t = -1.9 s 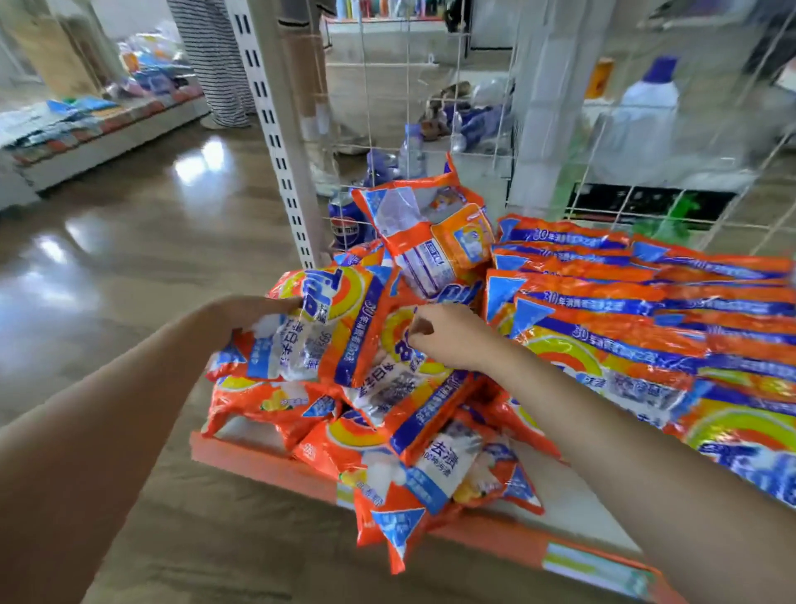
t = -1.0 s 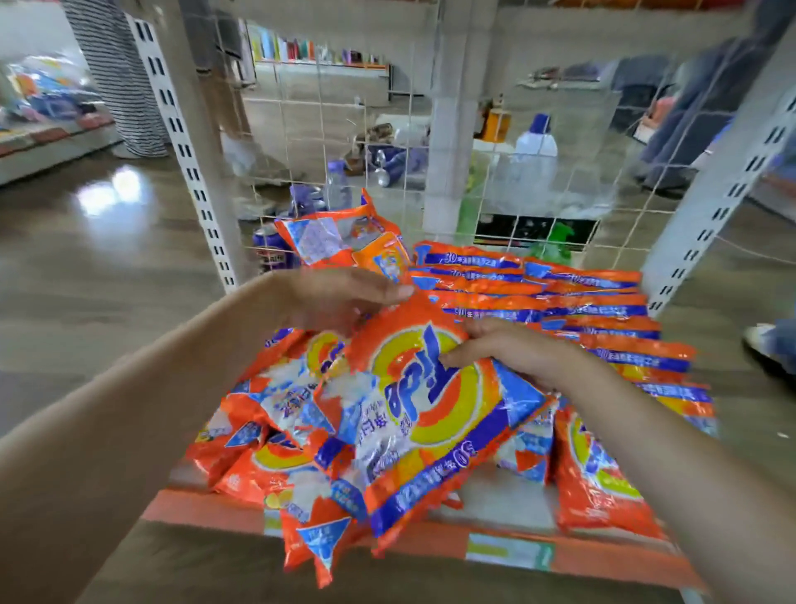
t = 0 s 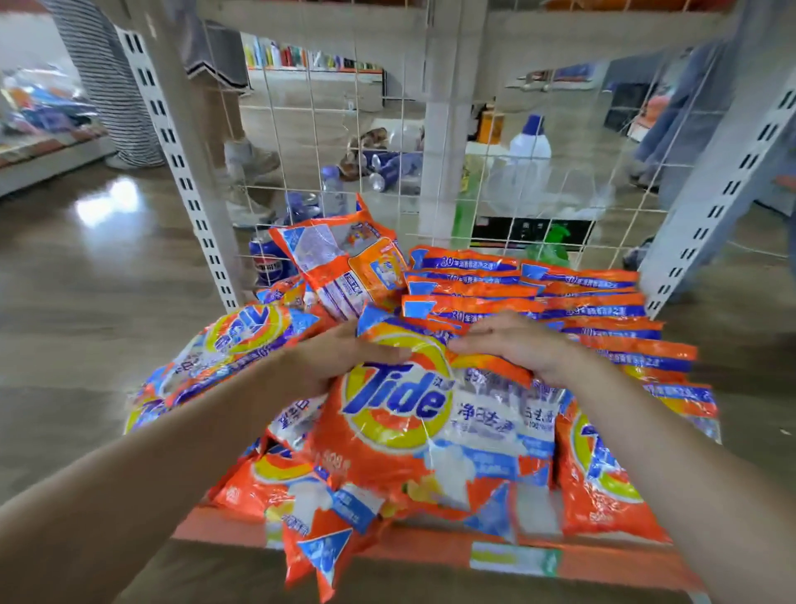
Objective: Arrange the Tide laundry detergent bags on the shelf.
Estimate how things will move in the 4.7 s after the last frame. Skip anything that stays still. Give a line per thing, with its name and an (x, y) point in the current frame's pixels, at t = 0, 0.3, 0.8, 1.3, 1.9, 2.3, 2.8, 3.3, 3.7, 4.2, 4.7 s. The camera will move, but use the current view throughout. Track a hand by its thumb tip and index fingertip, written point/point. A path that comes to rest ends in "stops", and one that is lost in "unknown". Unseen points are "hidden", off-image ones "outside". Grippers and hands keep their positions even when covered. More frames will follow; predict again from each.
orange Tide detergent bag: (429, 421) (449, 326) (508, 419) (499, 433) stops
orange Tide detergent bag: (296, 421) (296, 421) (296, 421) (296, 421) (296, 421) (321, 405) (337, 333) (423, 290) (495, 330) (455, 442) (408, 252)
left hand: (406, 349)/(411, 346) (422, 271)/(428, 276) (468, 374)/(441, 343) (323, 365)/(321, 366) (341, 409)/(311, 364) (312, 466)/(335, 376) (313, 271)/(317, 277) (360, 256)/(399, 287) (475, 385)/(456, 365) (431, 354)/(432, 342) (370, 212)/(381, 217)
right hand: (443, 335)/(451, 352) (507, 313)/(504, 315) (546, 399)/(572, 398) (456, 356)/(460, 360) (402, 357)/(398, 363) (406, 365)/(404, 373) (394, 299)/(398, 335) (477, 344)/(474, 293) (506, 317)/(504, 309) (428, 337)/(433, 331) (490, 268)/(451, 277)

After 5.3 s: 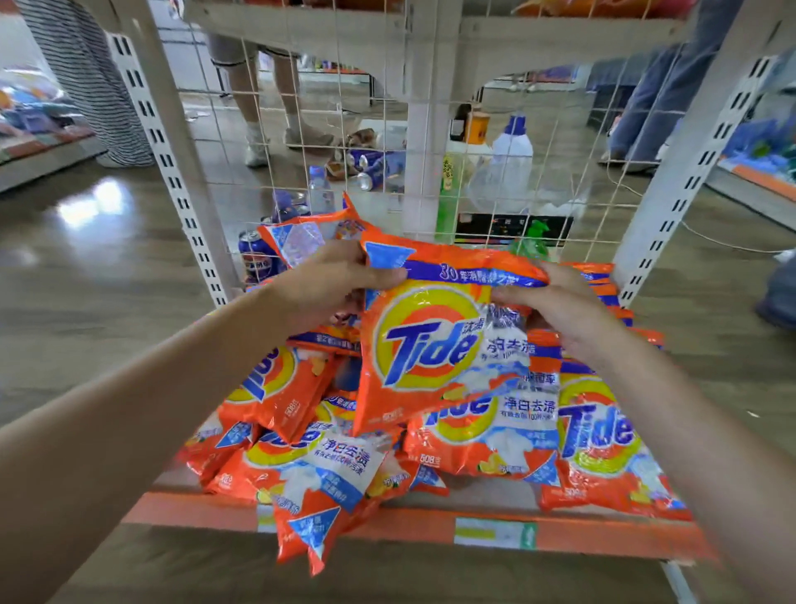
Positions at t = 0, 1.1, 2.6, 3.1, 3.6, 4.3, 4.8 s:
orange Tide detergent bag: (448, 330) (493, 438) (475, 439) stops
orange Tide detergent bag: (311, 237) (311, 237) (311, 237) (311, 237) (311, 237) (311, 266) (307, 269)
orange Tide detergent bag: (347, 328) (347, 328) (347, 328) (347, 328) (347, 328) (332, 342) (321, 344)
left hand: (403, 278)/(405, 274) (431, 377)/(417, 366) (360, 464)/(358, 439) unknown
right hand: (482, 297)/(492, 273) (523, 436)/(555, 434) (411, 457)/(411, 412) (382, 381)/(371, 377) (364, 308)/(362, 311) (364, 308)/(364, 298) (360, 297)/(360, 282)

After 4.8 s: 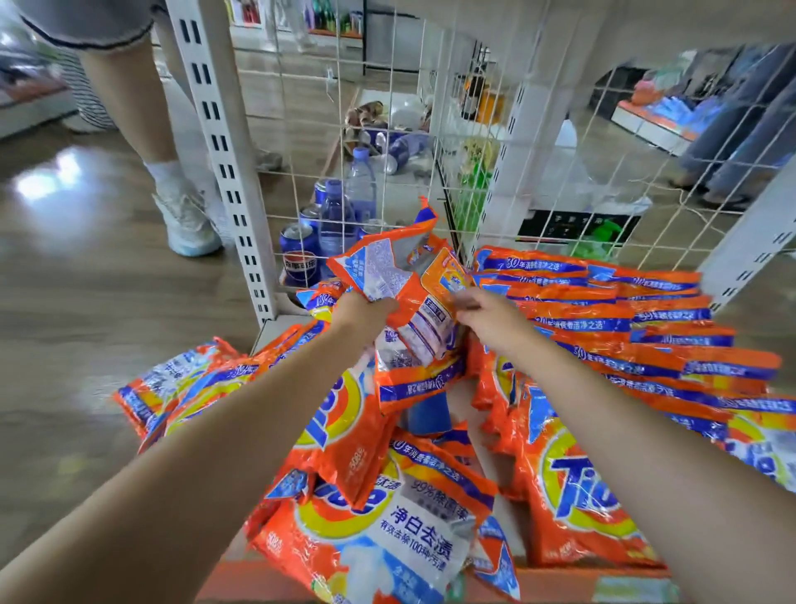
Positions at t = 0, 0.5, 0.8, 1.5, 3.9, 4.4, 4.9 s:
orange Tide detergent bag: (404, 284) (307, 426) (313, 432) stops
orange Tide detergent bag: (417, 371) (283, 541) (274, 541) stops
red, white and blue Liby detergent bag: (429, 413) (429, 413) (429, 413) (406, 352) outside hidden hidden
left hand: (394, 302)/(384, 316) (233, 437)/(237, 433) (310, 366)/(263, 342) (374, 311)/(352, 330) outside unknown
right hand: (456, 315)/(448, 294) (371, 332)/(376, 348) (429, 348)/(425, 356) (406, 348)/(413, 351) unknown

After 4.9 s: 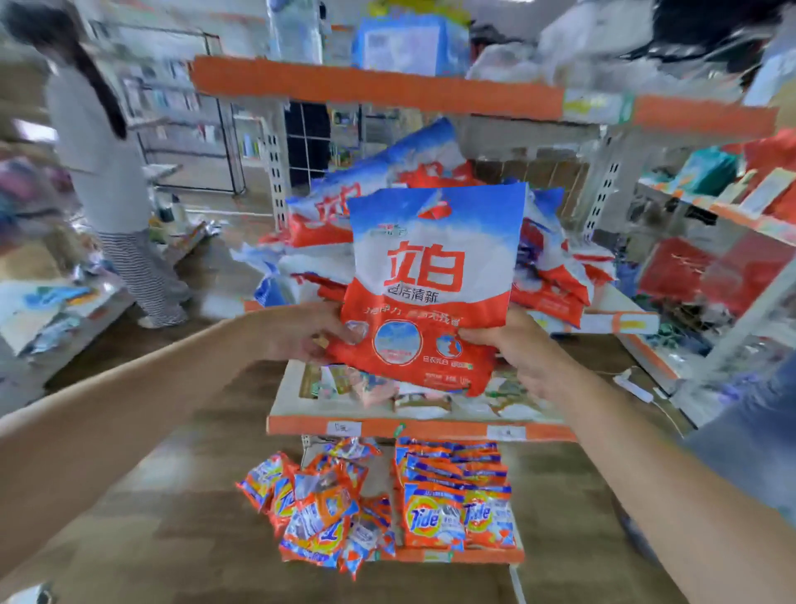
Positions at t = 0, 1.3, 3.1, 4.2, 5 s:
red, white and blue Liby detergent bag: (425, 284) (408, 170) hidden hidden hidden
left hand: (355, 321)/(350, 331) (366, 204)/(346, 202) (337, 483)/(334, 479) (330, 458)/(326, 457) (353, 446)/(354, 440)
right hand: (455, 332)/(452, 312) (442, 196)/(443, 185) (370, 491)/(368, 486) (358, 458)/(358, 454) (393, 454)/(395, 452)

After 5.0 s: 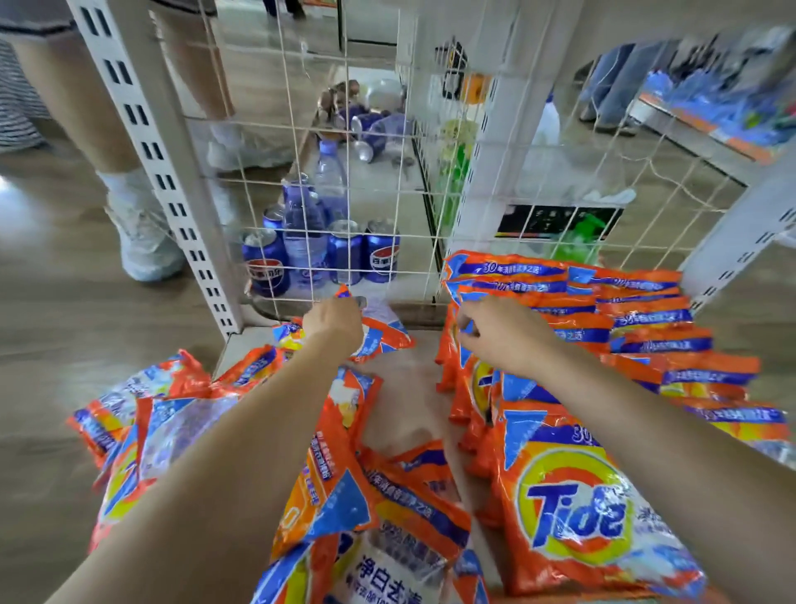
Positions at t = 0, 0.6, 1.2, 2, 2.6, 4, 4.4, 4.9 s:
orange Tide detergent bag: (354, 331) (361, 268) (385, 320) (352, 249) (351, 235) (370, 277) (354, 280) (356, 301)
left hand: (341, 321)/(341, 311) (300, 200)/(299, 207) (327, 277)/(325, 278) (331, 226)/(343, 219) (274, 136)/(274, 192) (299, 208)/(340, 240) (296, 263)/(282, 243) (301, 263)/(294, 251)
right hand: (458, 326)/(459, 323) (399, 233)/(363, 268) (400, 315)/(394, 292) (405, 223)/(399, 238) (408, 255)/(390, 250) (418, 296)/(408, 241) (403, 258)/(417, 264) (398, 277)/(395, 267)

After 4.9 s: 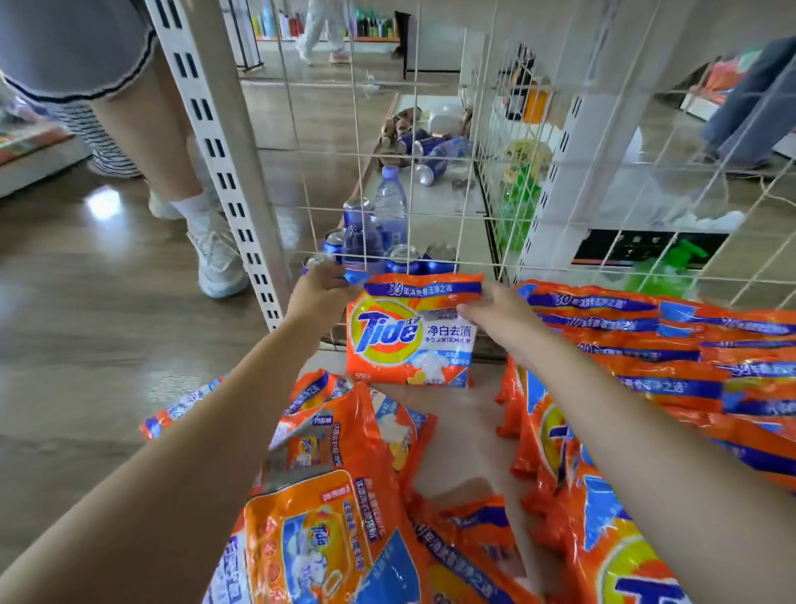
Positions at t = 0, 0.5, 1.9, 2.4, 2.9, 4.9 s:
orange Tide detergent bag: (317, 517) (317, 517) (317, 517) (317, 517) (320, 466) (409, 363)
orange Tide detergent bag: (413, 330) (390, 328) stops
orange Tide detergent bag: (392, 426) (359, 410) (407, 315) (401, 347) (424, 297) (424, 297)
left hand: (359, 289)/(352, 277) (304, 400)/(297, 397) (355, 306)/(350, 303) (359, 350)/(344, 348) (350, 353)/(347, 353) (346, 336)/(348, 337)
right hand: (459, 307)/(456, 296) (375, 411)/(388, 402) (450, 330)/(447, 319) (446, 365)/(447, 363) (408, 361)/(415, 389) (460, 346)/(464, 358)

